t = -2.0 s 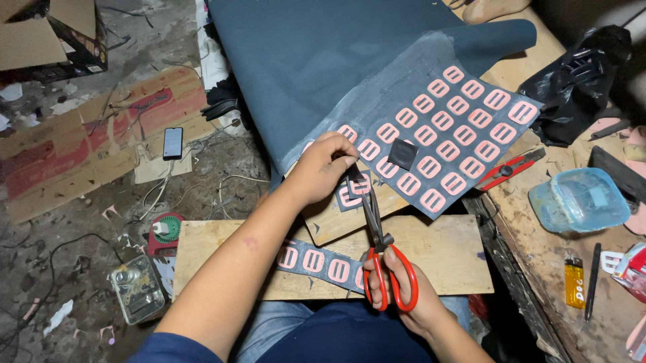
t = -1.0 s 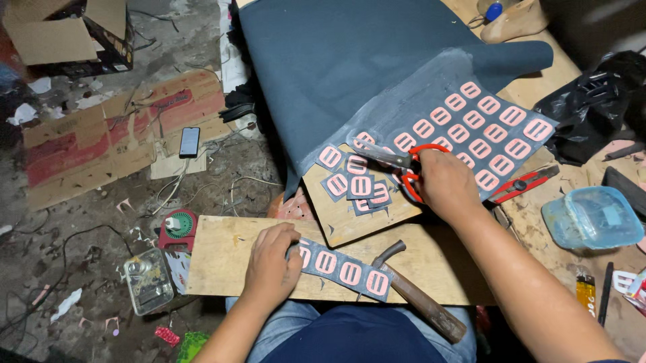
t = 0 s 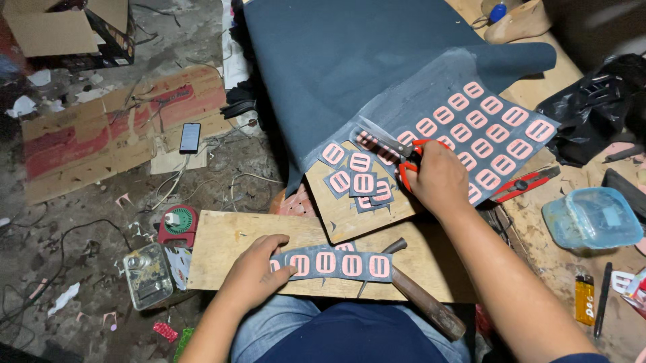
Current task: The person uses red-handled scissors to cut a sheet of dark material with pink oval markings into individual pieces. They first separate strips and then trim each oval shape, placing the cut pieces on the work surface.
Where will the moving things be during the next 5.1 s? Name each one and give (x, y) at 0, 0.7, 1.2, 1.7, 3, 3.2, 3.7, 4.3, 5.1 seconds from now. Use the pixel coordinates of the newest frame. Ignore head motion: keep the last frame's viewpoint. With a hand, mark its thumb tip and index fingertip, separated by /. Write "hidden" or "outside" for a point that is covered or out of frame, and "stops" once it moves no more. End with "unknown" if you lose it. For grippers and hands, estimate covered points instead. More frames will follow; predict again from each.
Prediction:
red-handled scissors: (406, 153) (443, 146) (514, 178) (396, 275) (369, 271) (367, 268) (363, 286) (367, 270) (369, 272)
dark strip with pink ovals: (313, 264) (315, 262) (429, 184) (376, 199) (373, 216) (384, 210) (368, 209) (357, 220) (359, 223)
dark square piece with pink oval: (410, 163) (389, 167) hidden hidden hidden hidden hidden hidden hidden
dark square piece with pink oval: hidden hidden hidden hidden hidden (334, 193) (341, 177) stops
left hand: (292, 270)/(284, 240) (304, 268)/(308, 232) (393, 202)/(399, 160) (347, 209)/(345, 196) (338, 231)/(334, 220) (336, 195)/(331, 180) (348, 218)/(343, 199) (332, 225)/(330, 208) (330, 227)/(328, 212)
right hand: (406, 167)/(422, 150) (418, 162)/(419, 163) (483, 191)/(496, 184) (407, 292)/(391, 297) (373, 288)/(371, 295) (372, 288)/(372, 297) (366, 311)/(377, 314) (368, 290)/(369, 294) (373, 289)/(371, 296)

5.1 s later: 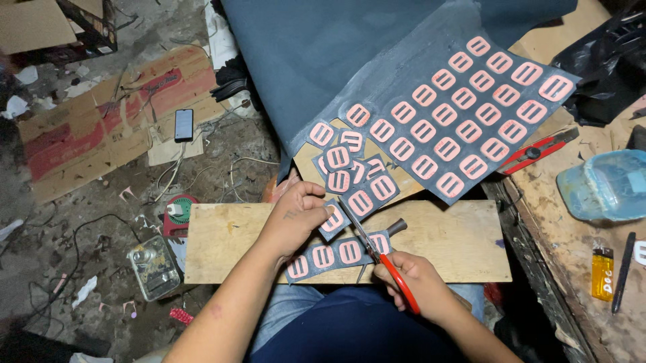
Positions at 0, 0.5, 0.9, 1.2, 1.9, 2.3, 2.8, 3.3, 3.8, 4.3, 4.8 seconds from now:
red-handled scissors: (373, 251) (369, 257) (371, 262) (375, 247) (383, 236) (382, 202) (377, 214) (391, 268) (411, 232) (411, 227) (379, 225)
dark strip with pink ovals: (359, 204) (362, 200) (349, 187) (350, 200) (353, 192) (357, 159) hidden hidden hidden hidden hidden
left hand: (329, 210)/(327, 194) (349, 205)/(332, 190) (334, 191)/(338, 180) (336, 203)/(339, 190) (344, 191)/(343, 174) (346, 149)/(339, 138) (368, 170)/(365, 169) (335, 182)/(331, 183) (307, 273)/(306, 247) (305, 272)/(306, 242) (304, 273)/(308, 247)
right hand: (378, 268)/(378, 275) (375, 277)/(376, 282) (377, 288)/(375, 284) (378, 272)/(372, 265) (384, 257)/(382, 257) (382, 221)/(383, 231) (377, 231)/(379, 243) (402, 297)/(419, 292) (415, 261)/(414, 261) (399, 258)/(410, 244) (387, 248)/(401, 234)

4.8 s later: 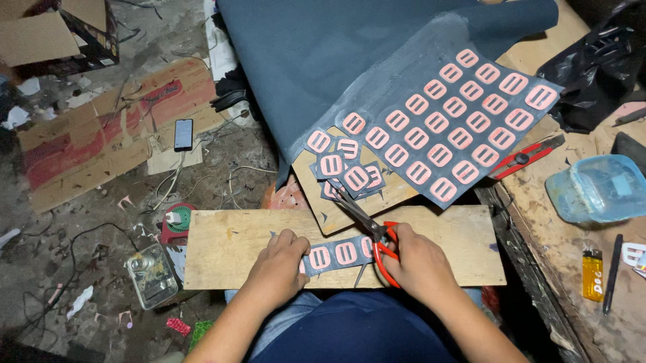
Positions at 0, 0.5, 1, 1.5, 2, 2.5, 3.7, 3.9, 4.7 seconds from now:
red-handled scissors: (376, 231) (393, 256) (410, 233) (379, 239) (379, 230) (371, 212) (387, 239) (383, 234) (378, 225)
dark strip with pink ovals: (333, 255) (343, 277) (332, 210) (335, 208) (336, 205) (310, 192) (327, 190) (333, 198) (337, 200)
left hand: (302, 279)/(306, 254) (340, 302)/(343, 261) (333, 223)/(339, 213) (335, 212)/(344, 208) (337, 206)/(350, 199) (325, 173)/(332, 176) (328, 189)/(332, 166) (336, 199)/(336, 173) (337, 200)/(333, 172)
right hand: (384, 254)/(397, 240) (394, 289)/(391, 263) (410, 261)/(401, 241) (381, 269)/(379, 258) (383, 257)/(380, 252) (375, 232)/(378, 239) (390, 266)/(387, 253) (387, 265)/(383, 255) (383, 254)/(382, 250)

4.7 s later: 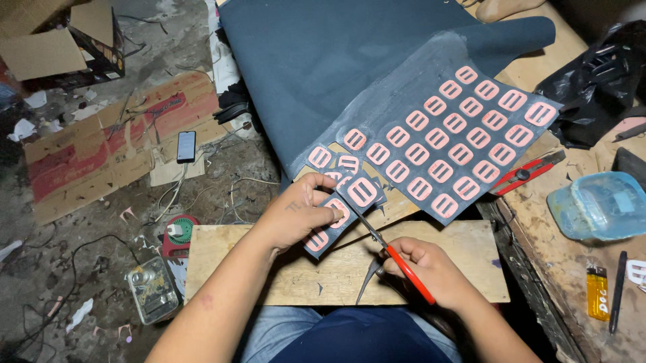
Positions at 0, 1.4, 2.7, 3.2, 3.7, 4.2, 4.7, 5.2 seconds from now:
red-handled scissors: (380, 238) (385, 245) (376, 233) (369, 236) (384, 267) (369, 266) (375, 267) (377, 275)
dark strip with pink ovals: (338, 214) (316, 195) (349, 200) hidden hidden hidden hidden hidden
dark rounded piece with pink oval: hidden hidden hidden (354, 183) (322, 207) (334, 245) (342, 245) (334, 249)
left hand: (338, 214)/(335, 186) (314, 206)/(302, 170) (337, 201)/(332, 182) (353, 174)/(350, 151) (323, 200)/(321, 187) (335, 242)/(326, 220) (344, 241)/(331, 220) (338, 247)/(325, 217)
right hand: (385, 267)/(384, 264) (387, 270)/(387, 265) (379, 257)/(380, 258) (368, 259)/(385, 262) (387, 298)/(393, 292) (370, 291)/(361, 284) (376, 293)/(364, 281) (383, 303)/(373, 293)

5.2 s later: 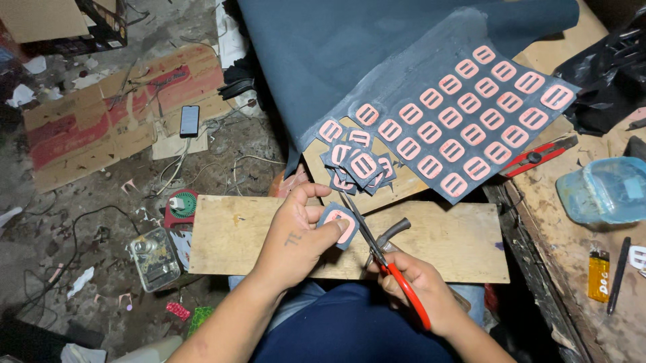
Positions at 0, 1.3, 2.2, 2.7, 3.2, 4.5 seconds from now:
dark rounded piece with pink oval: (339, 225) (342, 237) (335, 231) (337, 227) (348, 231) (350, 232)
left hand: (344, 223)/(332, 193) (351, 241)/(352, 230) (341, 232)/(348, 222) (340, 232)/(343, 218) (352, 238)/(360, 228) (352, 241)/(362, 230)
right hand: (383, 281)/(373, 272) (380, 288)/(368, 271) (392, 290)/(384, 282) (391, 284)/(379, 273) stops

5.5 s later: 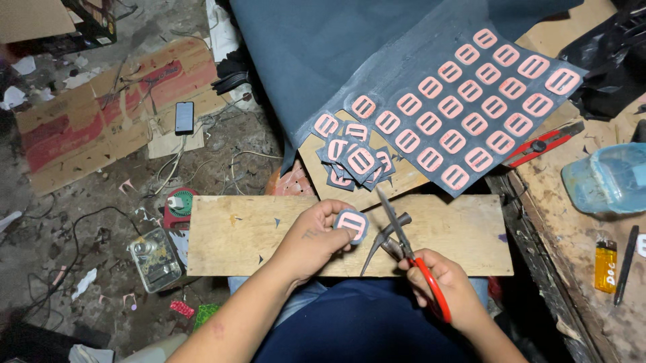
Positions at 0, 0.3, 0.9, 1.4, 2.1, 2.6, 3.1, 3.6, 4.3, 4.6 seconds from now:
red-handled scissors: (408, 250) (419, 246) (442, 240) (417, 249) (393, 245) (407, 242) (397, 238) (391, 243) (391, 251) (387, 243)
dark rounded piece with pink oval: (350, 226) (326, 173) (412, 190) (429, 157) stops
dark square piece with pink oval: (360, 160) (360, 160) (360, 160) (360, 160) (360, 160) (362, 165) (360, 205) (365, 218) (353, 223) (359, 226)
left hand: (350, 231)/(356, 217) (324, 176)/(325, 160) (405, 191)/(406, 175) (420, 225)/(419, 214) (294, 177)/(289, 172) (361, 178)/(352, 154) (362, 201)/(370, 204) (368, 215)/(378, 218) (361, 226)/(360, 215) (365, 229)/(369, 221)
right hand: (410, 271)/(402, 270) (422, 264)/(408, 267) (441, 258)/(421, 254) (446, 261)/(397, 271) (418, 254)/(383, 273) (423, 256)/(391, 263) (399, 257)/(382, 251) (388, 266)/(378, 255) (395, 274)/(385, 269) (390, 273)/(380, 263)

